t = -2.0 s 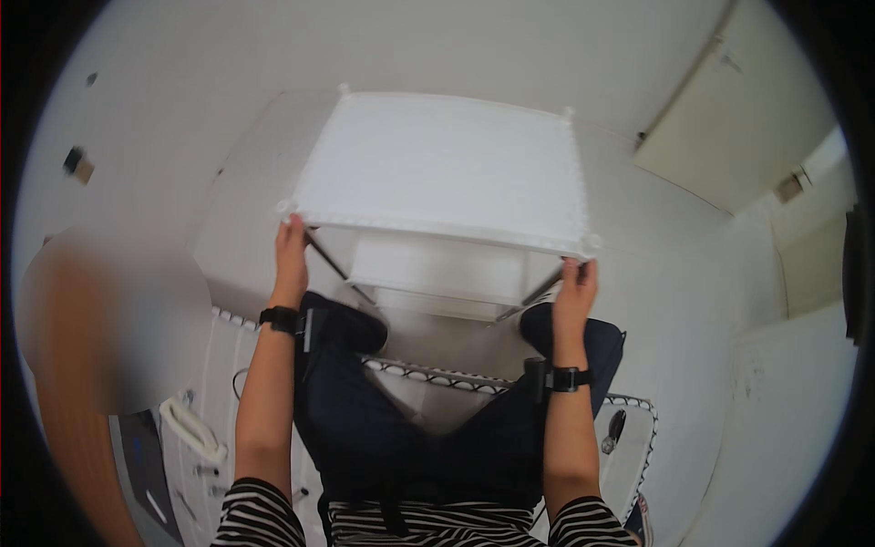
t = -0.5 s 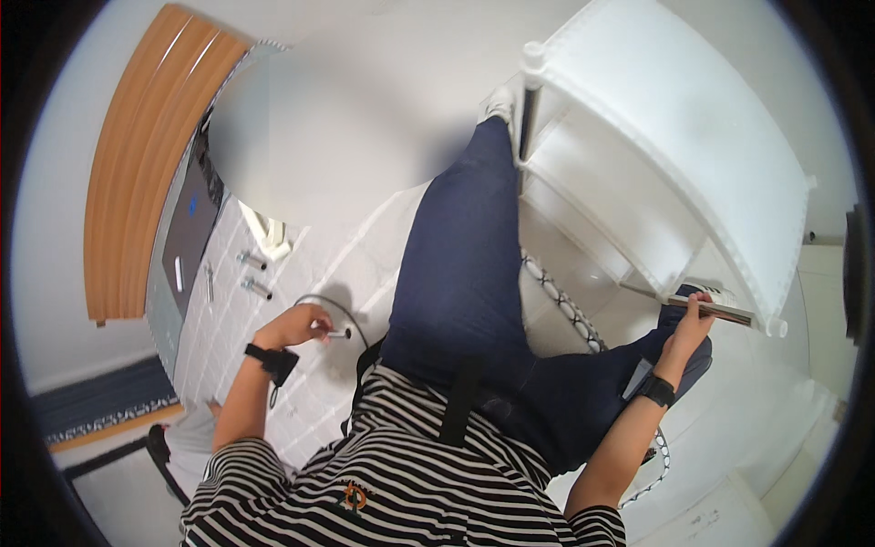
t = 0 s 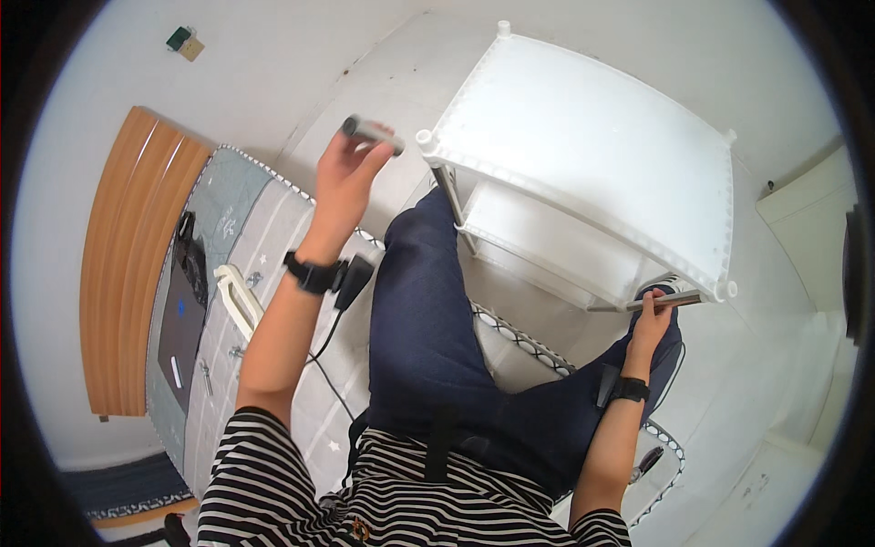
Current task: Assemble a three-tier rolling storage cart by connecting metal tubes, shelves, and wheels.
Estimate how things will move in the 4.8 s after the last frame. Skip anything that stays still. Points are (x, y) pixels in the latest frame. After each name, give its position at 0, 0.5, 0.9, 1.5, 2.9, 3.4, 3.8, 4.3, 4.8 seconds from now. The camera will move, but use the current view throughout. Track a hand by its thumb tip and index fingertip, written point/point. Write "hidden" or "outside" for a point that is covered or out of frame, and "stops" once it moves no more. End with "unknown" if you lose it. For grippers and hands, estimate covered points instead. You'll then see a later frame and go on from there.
white three-tier cart frame: (581, 171) (578, 178) (580, 173) (578, 179) (601, 183) (585, 189) stops
short metal tube: (372, 134) (410, 118) stops
caster wheel with metal tube: (252, 376) (252, 376) (252, 376) (252, 376) (255, 373) (277, 290) (598, 334) (603, 330) (778, 291)
left hand: (387, 147)/(383, 128) (416, 125)/(409, 114) (420, 132)/(415, 119) (423, 133)/(418, 125) (262, 371)/(271, 379) (304, 302)/(317, 294) (554, 374)/(569, 359) (556, 373)/(572, 343) (433, 258)/(445, 258)
right hand: (650, 294)/(655, 289) (646, 295)/(651, 290) (646, 296)/(651, 290) (649, 293)/(653, 290) (664, 293)/(669, 286) (631, 330)/(626, 319) (582, 365)/(581, 330) (574, 359)/(582, 329) (765, 290)/(774, 275)

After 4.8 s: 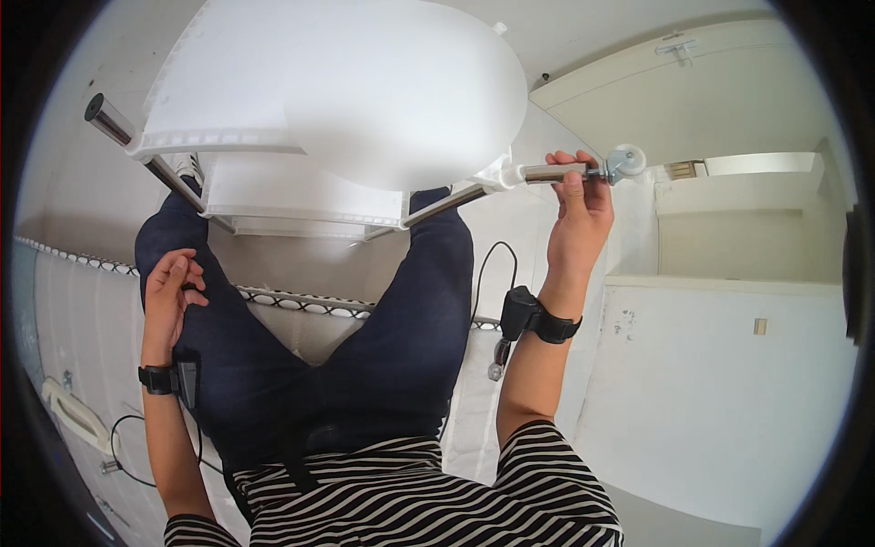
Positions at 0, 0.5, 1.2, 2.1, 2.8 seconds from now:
caster wheel with metal tube: (588, 170) (580, 159) (575, 155) (570, 162) (570, 162)
left hand: (188, 261)/(200, 255) (174, 252)/(189, 244) (168, 251)/(183, 241) (122, 429)/(128, 424) (112, 450)/(123, 461)
right hand: (573, 171)/(579, 155) (555, 166)/(566, 147) (547, 161)/(561, 145) (603, 217)/(608, 206) (330, 270)/(329, 271)

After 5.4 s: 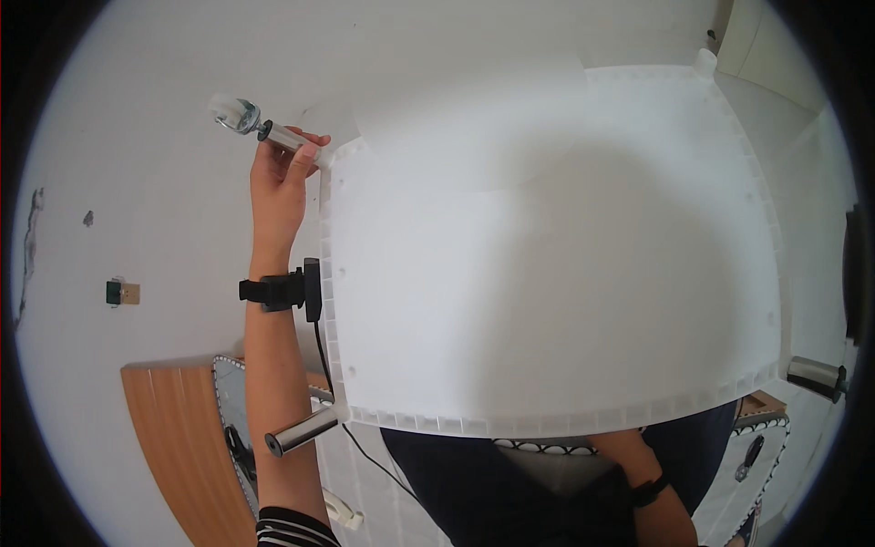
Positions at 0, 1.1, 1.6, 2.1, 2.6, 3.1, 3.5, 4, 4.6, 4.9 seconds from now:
caster wheel with metal tube: (265, 130) (266, 134) (275, 137) (284, 141) stops
caster wheel with metal tube: outside outside outside outside (337, 537) (315, 531) outside hidden (709, 5) (714, 14)
left hand: (311, 142)/(307, 135) (309, 147)/(311, 138) (339, 488)/(343, 482) outside (356, 537)/(355, 539) (318, 528)/(318, 515) (584, 527)/(574, 514) (472, 431)/(462, 412) (473, 430)/(466, 398) (470, 429)/(464, 393)
right hand: (580, 422)/(580, 401) (582, 410)/(585, 402) (597, 405)/(595, 391) (614, 394)/(613, 387) (626, 401)/(633, 391) (564, 453)/(564, 439) (621, 505)/(626, 481) unknown

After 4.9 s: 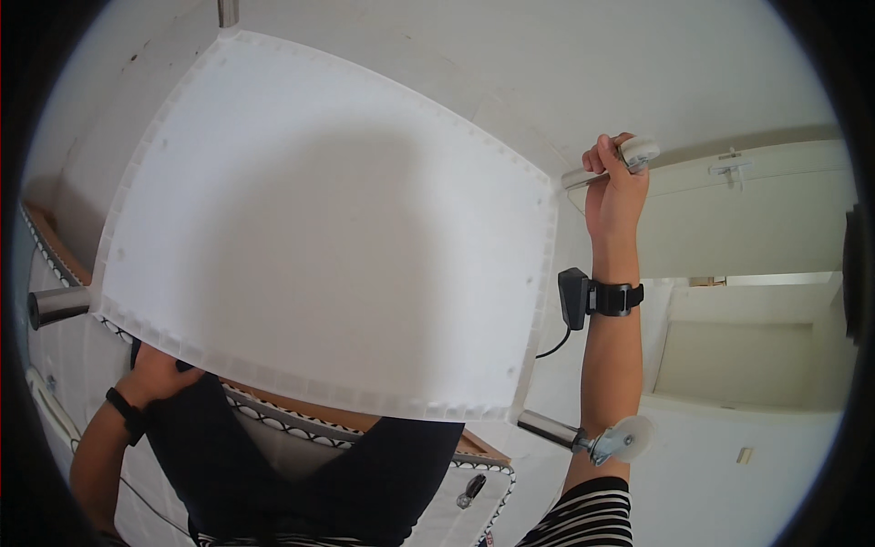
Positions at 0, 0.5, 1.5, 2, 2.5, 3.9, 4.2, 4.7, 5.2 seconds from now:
caster wheel with metal tube: (228, 11) (228, 11) (228, 11) outside outside outside stops
swivel caster wheel: (51, 382) (51, 382) (51, 382) hidden hidden (54, 361) (70, 387) hidden hidden
left hand: (198, 376)/(199, 333) (197, 379)/(196, 347) (191, 375)/(195, 354) outside outside (61, 376)/(54, 363) (74, 389)/(65, 376) unknown
right hand: (604, 136)/(617, 144) (602, 133)/(615, 141) (578, 190)/(583, 172) (430, 417)/(465, 392) (430, 419)/(463, 396) (429, 435)/(448, 415) (353, 475)/(359, 452) (262, 394)/(259, 377) (286, 383)/(291, 369)

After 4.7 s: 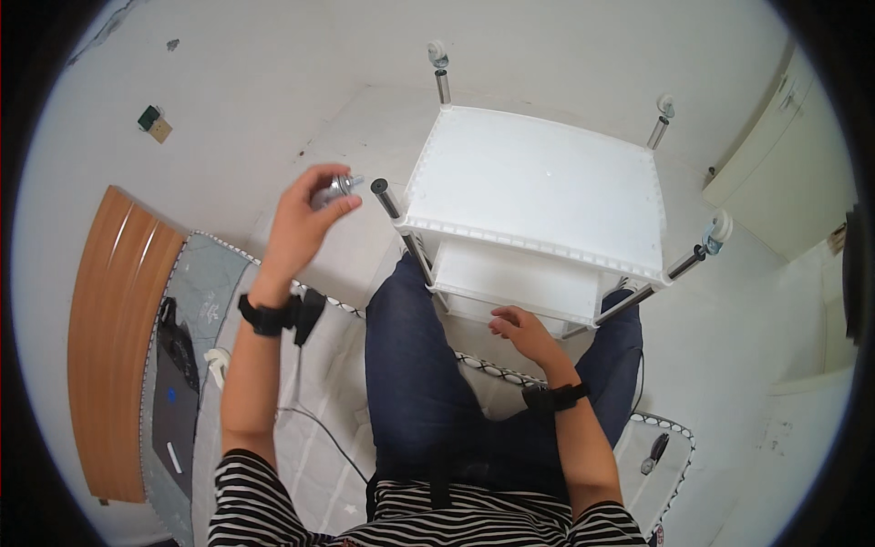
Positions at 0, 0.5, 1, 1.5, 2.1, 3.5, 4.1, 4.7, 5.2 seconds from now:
swivel caster wheel: (335, 189) (377, 165) (380, 167) (382, 170) (386, 170) (388, 170) (388, 169) (389, 169) (396, 171)
left hand: (352, 200)/(344, 167) (369, 184)/(375, 161) (364, 183)/(373, 163) (355, 178)/(374, 162) (364, 184)/(378, 163) (365, 182)/(378, 163) (365, 182)/(377, 162) (368, 184)/(378, 164) (373, 184)/(385, 164)
right hand: (493, 326)/(489, 322) (504, 344)/(507, 338) (501, 347)/(505, 339) stops

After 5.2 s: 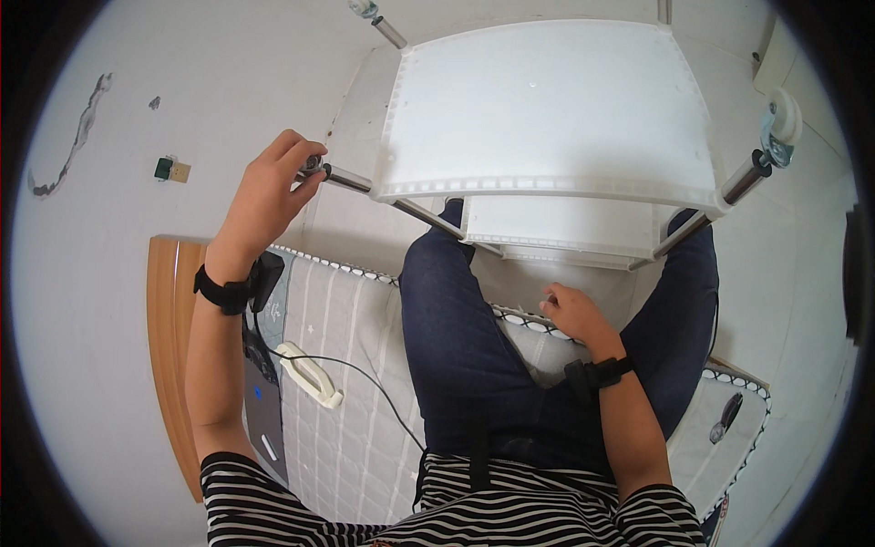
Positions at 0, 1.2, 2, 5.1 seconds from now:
swivel caster wheel: (308, 167) (304, 166) (308, 171) (294, 151)
left hand: (319, 176)/(322, 153) (318, 176)/(318, 156) (318, 177)/(327, 157) (312, 160)/(299, 153)

